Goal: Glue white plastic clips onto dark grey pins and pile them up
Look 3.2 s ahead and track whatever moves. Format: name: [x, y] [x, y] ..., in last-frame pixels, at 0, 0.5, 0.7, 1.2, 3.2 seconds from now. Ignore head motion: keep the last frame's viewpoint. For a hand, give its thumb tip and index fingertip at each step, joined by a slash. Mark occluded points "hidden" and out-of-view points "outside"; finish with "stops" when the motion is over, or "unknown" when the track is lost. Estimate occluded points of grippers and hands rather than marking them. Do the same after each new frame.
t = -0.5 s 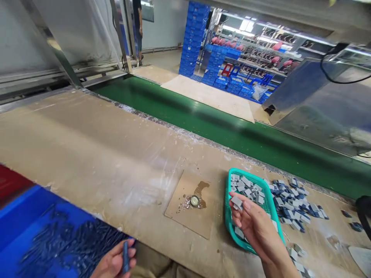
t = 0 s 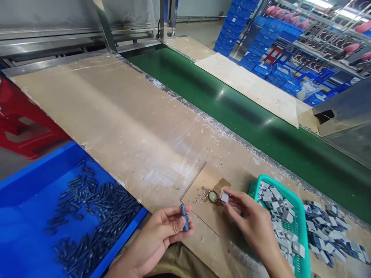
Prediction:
white plastic clip: [225, 198] [216, 199] [216, 199] [220, 228] hidden
dark grey pin: [185, 218] [188, 217] [190, 217] [202, 229] hidden
left hand: [188, 217]/[190, 209] [190, 218]/[191, 215] [190, 215]/[192, 214] [196, 220]/[202, 229] [115, 219]/[119, 212]
right hand: [226, 204]/[223, 192] [221, 202]/[215, 193] [221, 202]/[215, 192] [217, 239]/[218, 220] [261, 211]/[255, 202]

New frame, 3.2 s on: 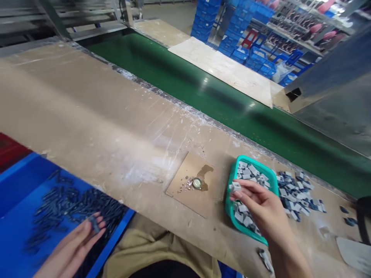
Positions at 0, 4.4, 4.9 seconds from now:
right hand: [236, 190]/[232, 182] [274, 193]/[267, 186] [280, 191]/[269, 182]

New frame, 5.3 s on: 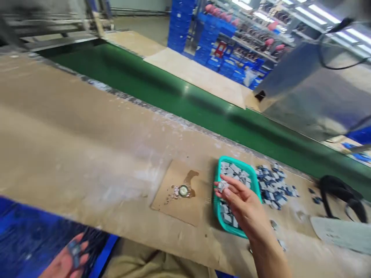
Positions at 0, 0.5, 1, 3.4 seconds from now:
white plastic clip: [222, 186] [185, 194] [193, 195] hidden
dark grey pin: hidden [127, 242] [153, 225] hidden
right hand: [223, 190]/[219, 179] [187, 197]/[185, 191] [192, 200]/[192, 194] [211, 199]/[211, 192]

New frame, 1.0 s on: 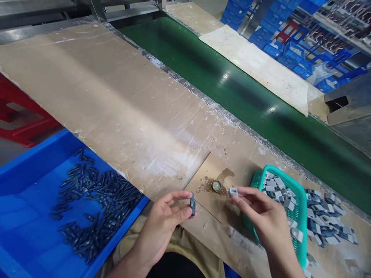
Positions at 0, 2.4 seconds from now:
left hand: [193, 208]/[189, 197] [101, 197]/[101, 191]
right hand: [233, 197]/[232, 191] [253, 203]/[253, 196]

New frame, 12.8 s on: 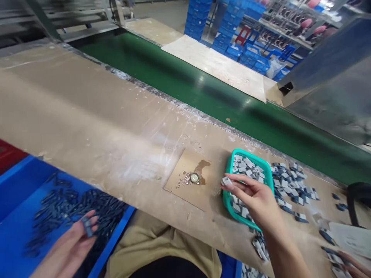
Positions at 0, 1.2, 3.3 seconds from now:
white plastic clip: [227, 181] [200, 195] hidden
right hand: [228, 185]/[224, 177] [199, 201]/[201, 191] [228, 181]/[224, 173]

